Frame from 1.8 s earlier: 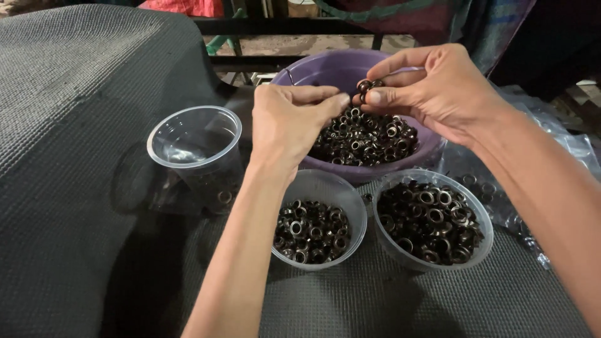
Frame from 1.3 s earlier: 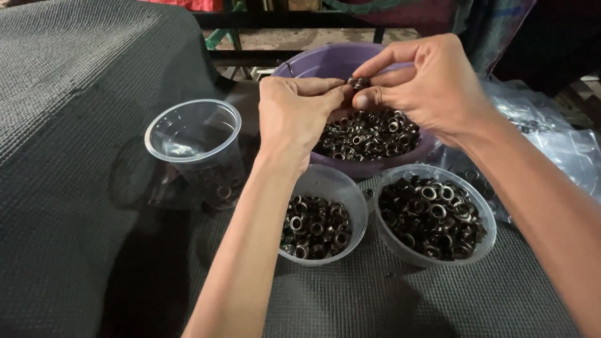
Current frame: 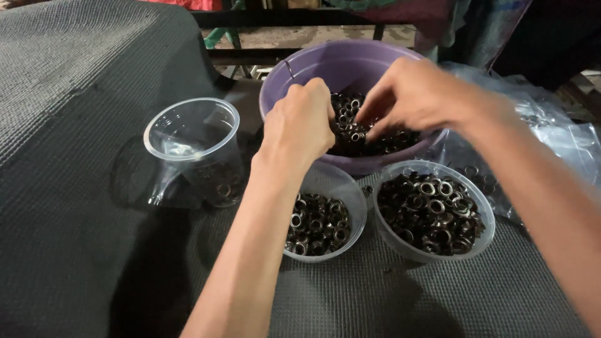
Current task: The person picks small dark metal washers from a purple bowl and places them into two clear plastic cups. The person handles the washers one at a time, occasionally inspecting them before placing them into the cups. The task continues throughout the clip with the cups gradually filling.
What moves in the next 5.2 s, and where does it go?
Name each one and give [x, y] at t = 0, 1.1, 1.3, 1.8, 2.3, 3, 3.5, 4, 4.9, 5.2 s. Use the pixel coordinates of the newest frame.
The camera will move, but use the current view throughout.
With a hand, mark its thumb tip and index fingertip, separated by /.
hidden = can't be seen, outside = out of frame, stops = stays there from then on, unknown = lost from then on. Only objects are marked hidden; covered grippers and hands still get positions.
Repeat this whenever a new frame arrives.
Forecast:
small clump of dark metal washers: hidden [367, 81] [367, 82] [366, 85] [373, 80] [381, 69] hidden hidden hidden hidden
thin dark metal washer: hidden hidden hidden hidden [356, 78] [333, 74] [332, 70] hidden hidden hidden
left hand: [310, 132]/[325, 119] [362, 93]/[357, 80] [355, 87]/[355, 81] [356, 88]/[358, 84] [360, 83]/[357, 80] [330, 77]/[333, 83] [335, 78]/[336, 79] [304, 103]/[300, 116] [309, 81]/[316, 120] [319, 121]/[322, 106]
right hand: [366, 140]/[356, 124] [368, 89]/[360, 84] [370, 83]/[364, 80] [367, 84]/[367, 79] [366, 85]/[370, 76] [379, 66]/[364, 56] [336, 80]/[333, 79] [223, 52]/[218, 57] [295, 31]/[293, 31] [220, 89]/[223, 95]

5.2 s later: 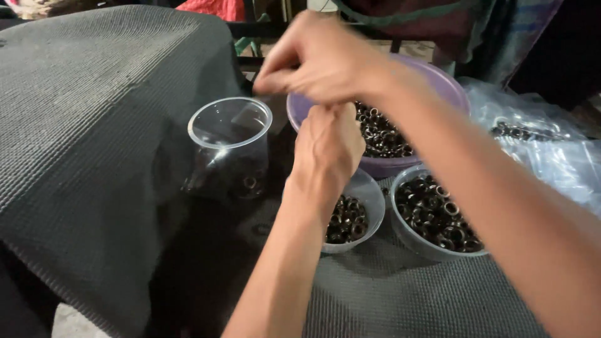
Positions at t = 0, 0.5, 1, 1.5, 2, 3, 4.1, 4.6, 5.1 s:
small dark metal washer: hidden hidden hidden [362, 103] [364, 90] hidden [367, 100] hidden hidden
left hand: [343, 123]/[347, 110] [352, 124]/[354, 120] [346, 128]/[343, 108] [351, 108]/[358, 109] [362, 94]/[358, 116] [359, 115]/[353, 115] [361, 109]/[368, 96] [353, 119]/[354, 108] [342, 123]/[343, 110]
right hand: [262, 88]/[264, 93] [371, 141]/[367, 134] [366, 126]/[365, 124] [386, 94]/[383, 89] [375, 98]/[370, 87] [359, 72]/[357, 72] [372, 104]/[372, 98] [395, 116]/[393, 109] [373, 134]/[373, 133]

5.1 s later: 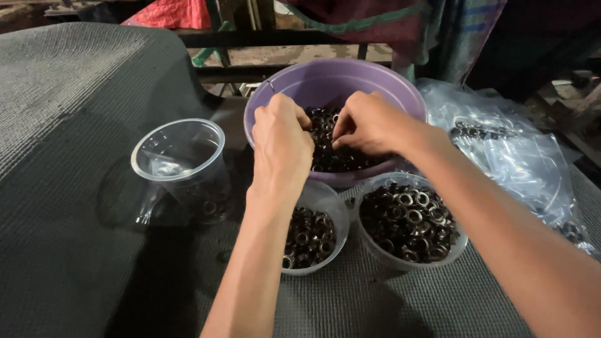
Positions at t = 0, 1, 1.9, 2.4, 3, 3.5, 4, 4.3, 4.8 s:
left hand: [300, 137]/[301, 125] [358, 112]/[345, 93] [353, 114]/[346, 93] [351, 118]/[346, 100] [343, 112]/[337, 96] [345, 108]/[340, 96] [341, 107]/[334, 98] [329, 117]/[330, 118] [324, 144]/[313, 132]
right hand: [335, 145]/[336, 144] [354, 110]/[347, 105] [351, 108]/[346, 104] [345, 109]/[340, 109] [352, 105]/[349, 104] [347, 103]/[343, 103] [341, 101]/[340, 105] [331, 83]/[332, 87] [189, 104]/[196, 107]

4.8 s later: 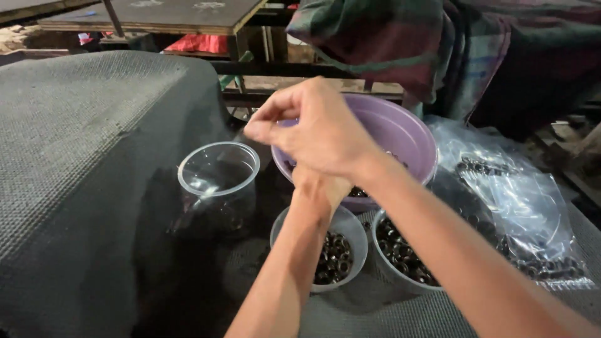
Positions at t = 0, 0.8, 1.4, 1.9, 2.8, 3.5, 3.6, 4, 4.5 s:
left hand: [342, 170]/[332, 158] [341, 164]/[339, 145] [331, 169]/[334, 158] [333, 176]/[333, 159] [352, 144]/[351, 124] [357, 140]/[364, 131] [357, 141]/[362, 129] [354, 138]/[357, 124] [364, 136]/[363, 128]
right hand: [244, 133]/[247, 136] [290, 128]/[281, 130] [362, 170]/[363, 171] [364, 164]/[371, 168] [373, 121]/[367, 131] [369, 134]/[363, 134] [367, 133]/[362, 133] [364, 143]/[361, 132] [369, 136]/[367, 124]

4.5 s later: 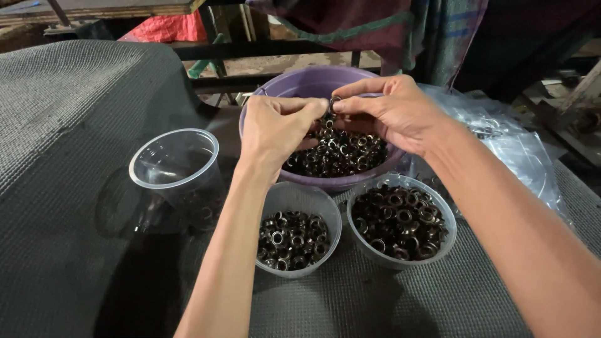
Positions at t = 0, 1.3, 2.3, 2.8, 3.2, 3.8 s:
left hand: [328, 110]/[328, 101] [321, 109]/[322, 102] [322, 112]/[324, 99] [273, 95]/[284, 108] [305, 113]/[309, 119] [321, 117]/[318, 97]
right hand: [337, 109]/[335, 97] [323, 116]/[326, 98] [336, 104]/[335, 103] [209, 112]/[208, 104] [276, 84]/[267, 83] [327, 101]/[328, 90]

